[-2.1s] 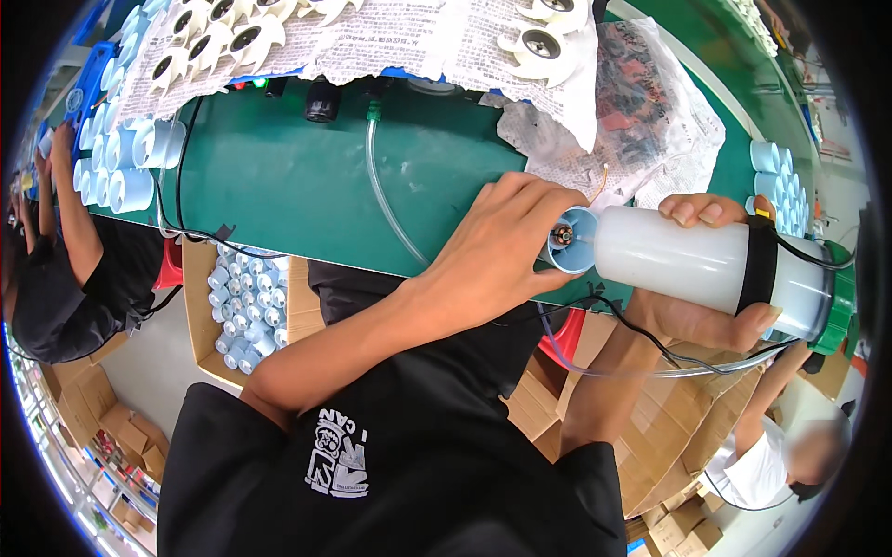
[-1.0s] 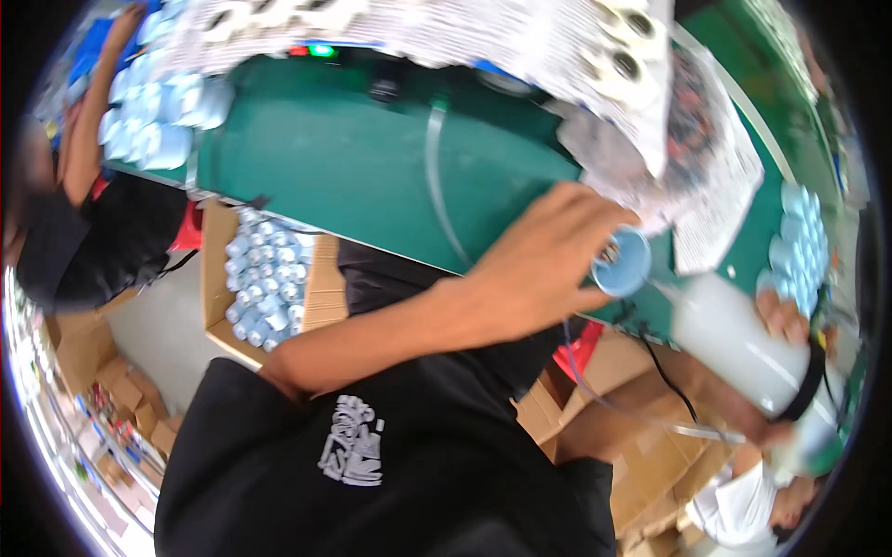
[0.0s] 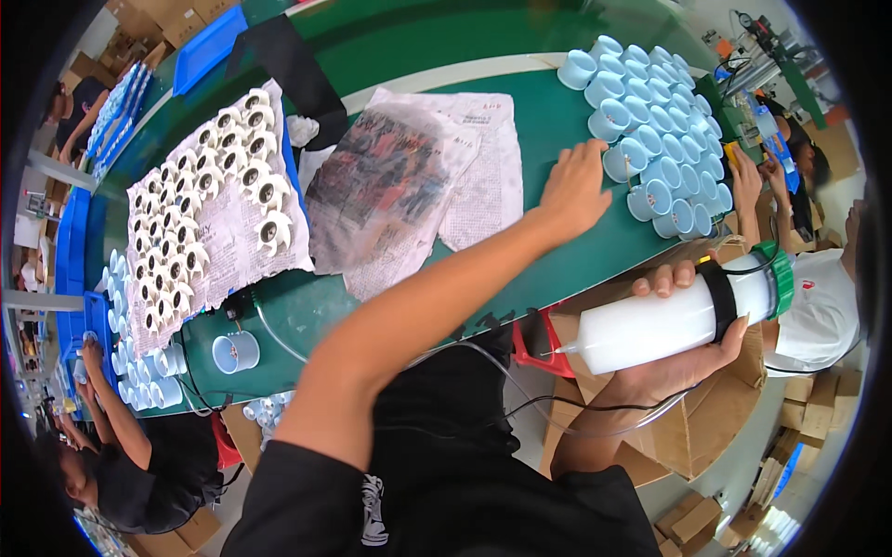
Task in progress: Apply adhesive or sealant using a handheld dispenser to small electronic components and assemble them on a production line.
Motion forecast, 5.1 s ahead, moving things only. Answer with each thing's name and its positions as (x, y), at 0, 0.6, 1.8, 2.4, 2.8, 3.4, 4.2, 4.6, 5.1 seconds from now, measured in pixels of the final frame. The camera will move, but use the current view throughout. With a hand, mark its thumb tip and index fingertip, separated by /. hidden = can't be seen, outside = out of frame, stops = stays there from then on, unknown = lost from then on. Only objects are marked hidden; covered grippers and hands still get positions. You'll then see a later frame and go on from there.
white glue dispenser bottle with green cap: (675, 315) (666, 278) (504, 244) (526, 251) (622, 262) (670, 263) (532, 284) (533, 282) (518, 297)
light blue motor housing: (624, 159) (554, 170) (434, 285) (431, 285) (320, 326) (300, 317) stops
light blue motor housing: hidden (446, 229) (446, 229) (446, 229) (446, 229) (517, 214) (439, 315) (443, 314) (448, 312)
left hand: (610, 195)/(606, 157) (556, 201)/(532, 154) (442, 308)/(425, 258) (441, 307)/(421, 260) (345, 340)/(302, 302) (532, 239)/(518, 185) (457, 335)/(440, 288) unknown
right hand: (749, 324)/(711, 252) (745, 280)/(682, 207) (613, 249)/(492, 193) (659, 293)/(544, 160) (722, 304)/(654, 203) (754, 316)/(696, 211) (644, 326)/(537, 229) (651, 318)/(529, 233) (634, 371)/(510, 248)

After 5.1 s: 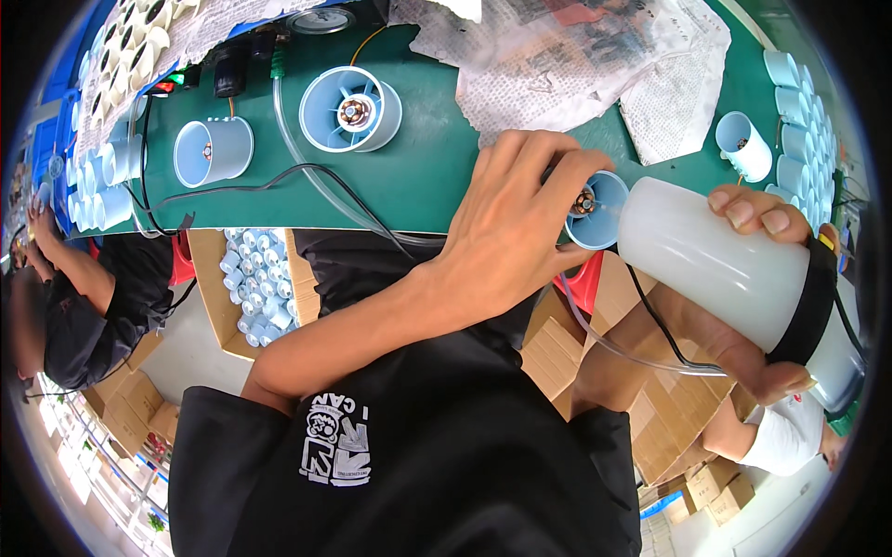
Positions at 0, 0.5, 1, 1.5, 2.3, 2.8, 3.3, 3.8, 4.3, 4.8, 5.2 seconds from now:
white glue dispenser bottle with green cap: (732, 276) (772, 325) (769, 367) (764, 350) (753, 300) (748, 280) (756, 300) (757, 388) (748, 376) (759, 367) (765, 278)
light blue motor housing: (595, 209) (541, 149) (490, 111) stops
light blue motor housing: (744, 146) (744, 146) (752, 155) (682, 154) (606, 221) (608, 226) (612, 222) (691, 60) (664, 49) stops
light blue motor housing: hidden (782, 207) (782, 207) (782, 207) (782, 207) (782, 207) (782, 207) (782, 207) (778, 201) (650, 200) (634, 198)
left hand: (572, 240)/(602, 170) (516, 180)/(550, 90) (727, 159)/(746, 102) (651, 180)/(675, 127) (588, 250)/(620, 184) (583, 252)/(619, 186) (589, 248)/(626, 182) (685, 92)/(701, 31) (758, 220)/(776, 172) (635, 229)/(661, 166) (615, 227)/(642, 162)
right hand: (774, 437)/(786, 233) (794, 436)/(837, 308) (773, 465)/(822, 357) (783, 444)/(815, 336) (796, 420)/(797, 263) (797, 405)/(805, 235) (786, 440)/(805, 271) (754, 471)/(812, 373) (755, 448)/(797, 362) (769, 450)/(819, 354) (801, 371)/(828, 240)

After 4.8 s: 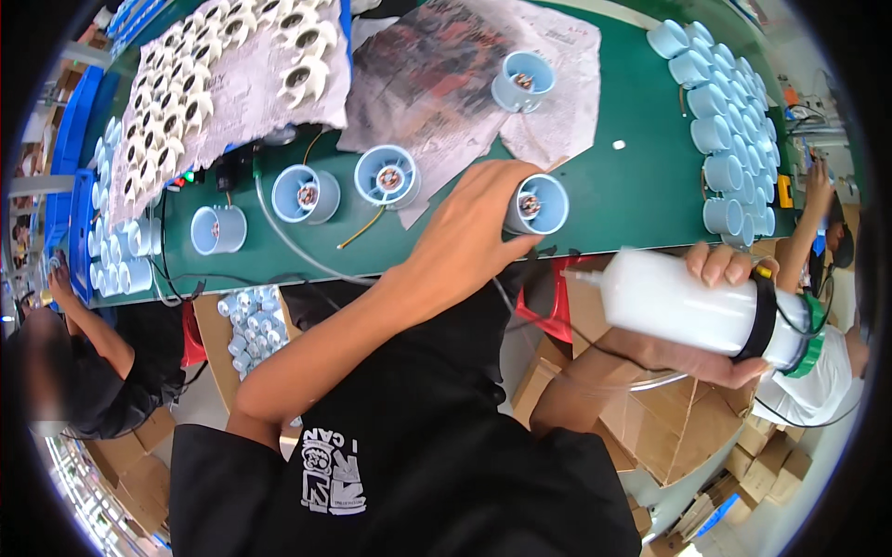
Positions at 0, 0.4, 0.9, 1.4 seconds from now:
white glue dispenser bottle with green cap: (704, 309) (664, 222) (660, 220) (652, 221)
left hand: (535, 234)/(537, 174) (519, 238)/(517, 177) stops
right hand: (760, 387)/(767, 262) (742, 284)/(717, 151) (743, 285)/(670, 163) (746, 302)/(668, 166)

